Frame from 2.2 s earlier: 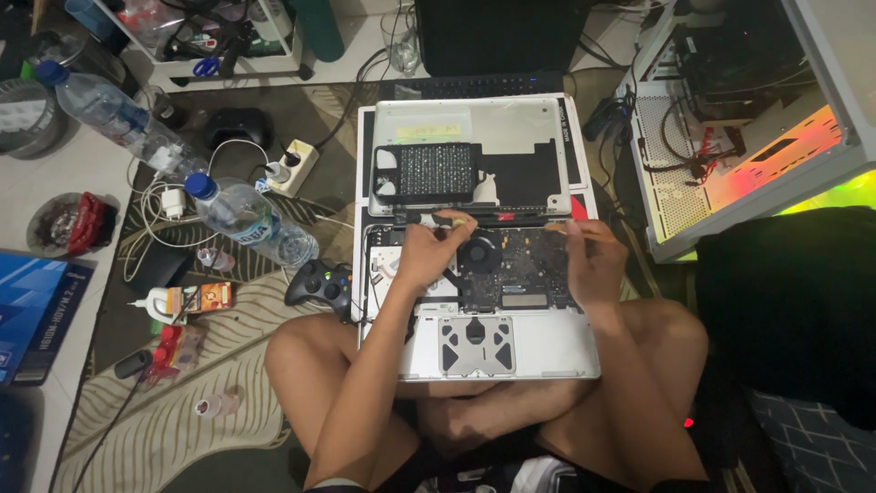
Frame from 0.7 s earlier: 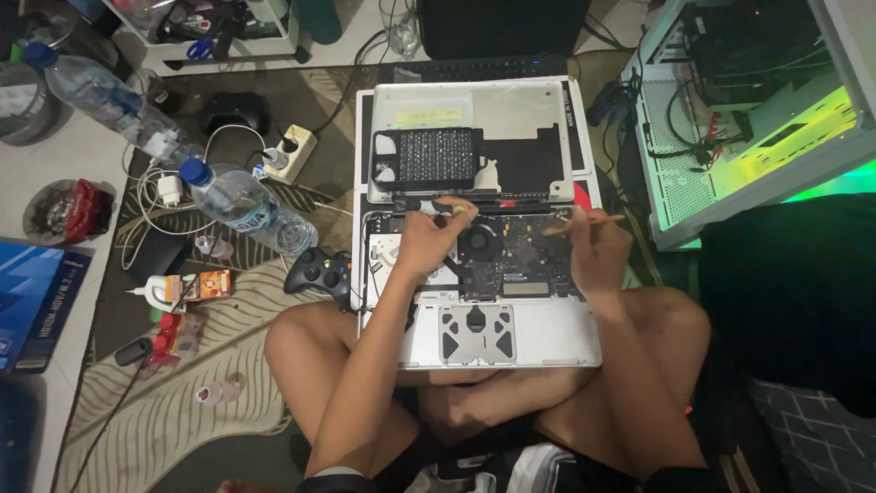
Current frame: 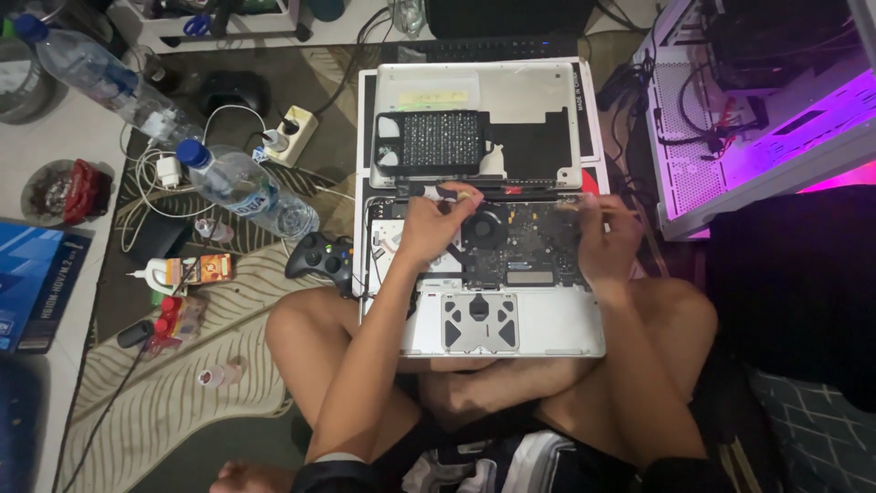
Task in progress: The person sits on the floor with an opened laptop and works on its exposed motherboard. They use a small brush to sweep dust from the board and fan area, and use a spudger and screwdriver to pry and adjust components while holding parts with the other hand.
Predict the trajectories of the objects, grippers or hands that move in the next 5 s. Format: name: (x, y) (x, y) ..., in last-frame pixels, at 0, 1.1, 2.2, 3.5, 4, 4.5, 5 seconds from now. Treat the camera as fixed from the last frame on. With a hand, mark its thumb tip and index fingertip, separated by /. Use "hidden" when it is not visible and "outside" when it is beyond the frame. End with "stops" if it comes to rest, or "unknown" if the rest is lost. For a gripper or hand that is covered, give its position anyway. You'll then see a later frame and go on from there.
small orange-handled brush: (595, 208) (598, 211) (581, 205) (570, 216) (556, 220) (560, 224) (563, 228)
right hand: (585, 195)/(575, 212) (595, 194)/(584, 216) (576, 197)/(564, 208) (556, 210)/(551, 223) (540, 219)/(535, 226) (544, 215)/(541, 237) (549, 218)/(549, 249)

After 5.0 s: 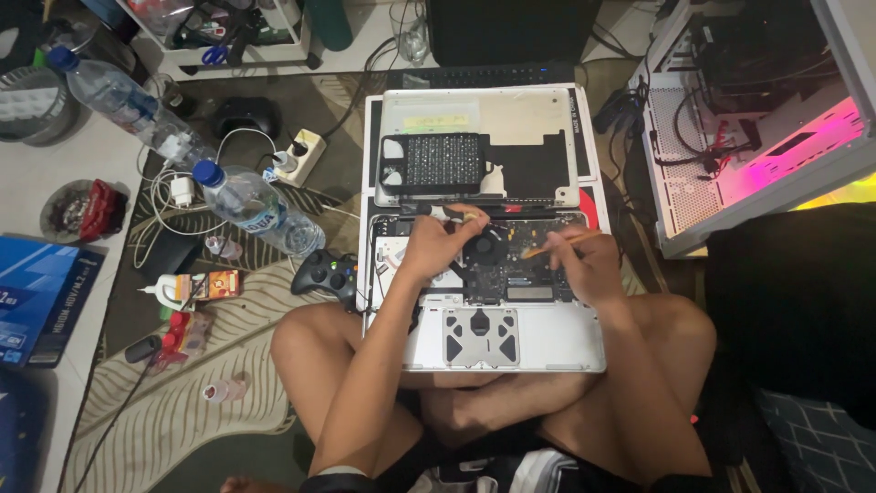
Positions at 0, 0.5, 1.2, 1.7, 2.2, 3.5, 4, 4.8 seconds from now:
small orange-handled brush: (563, 244) (575, 238) (588, 233) (612, 229) (625, 232) (611, 254) (602, 250) (547, 262)
right hand: (549, 235)/(549, 264) (568, 223)/(560, 248) (584, 218)/(574, 241) (605, 214)/(594, 242) (616, 216)/(609, 243) (602, 239)/(599, 270) (585, 237)/(589, 270) (534, 254)/(542, 286)

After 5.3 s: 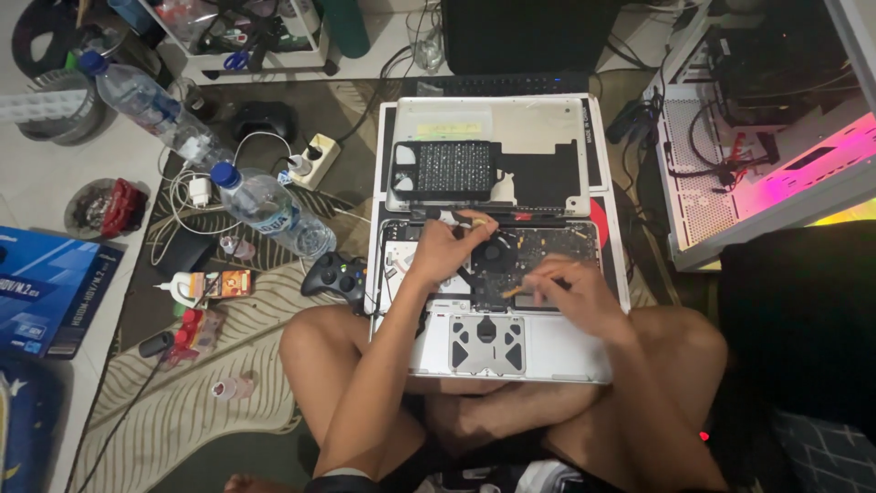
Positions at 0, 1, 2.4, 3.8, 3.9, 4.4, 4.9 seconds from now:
small orange-handled brush: (538, 281) (527, 278) (563, 256) stops
right hand: (530, 281)/(538, 307) (514, 282)/(515, 294) (552, 249)/(549, 267) (550, 249)/(547, 271) (550, 251)/(547, 269) (554, 249)/(551, 271) (558, 242)/(554, 264)

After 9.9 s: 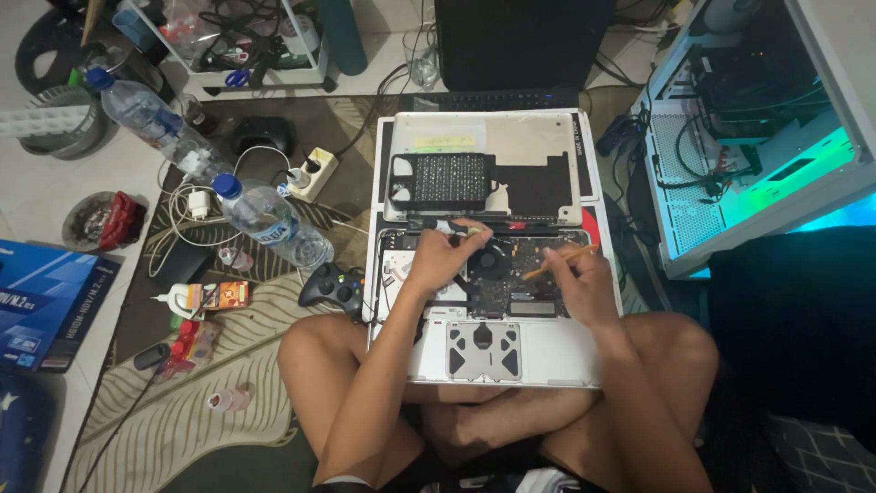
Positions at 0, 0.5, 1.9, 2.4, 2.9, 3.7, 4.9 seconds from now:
small orange-handled brush: (560, 263) (561, 260) (546, 244) (550, 243) (551, 244) (552, 249) (561, 246)
right hand: (548, 255)/(544, 272) (551, 251)/(546, 269) (533, 239)/(532, 261) (539, 238)/(539, 260) (543, 237)/(542, 263) (546, 243)/(542, 262) (551, 239)/(547, 260)

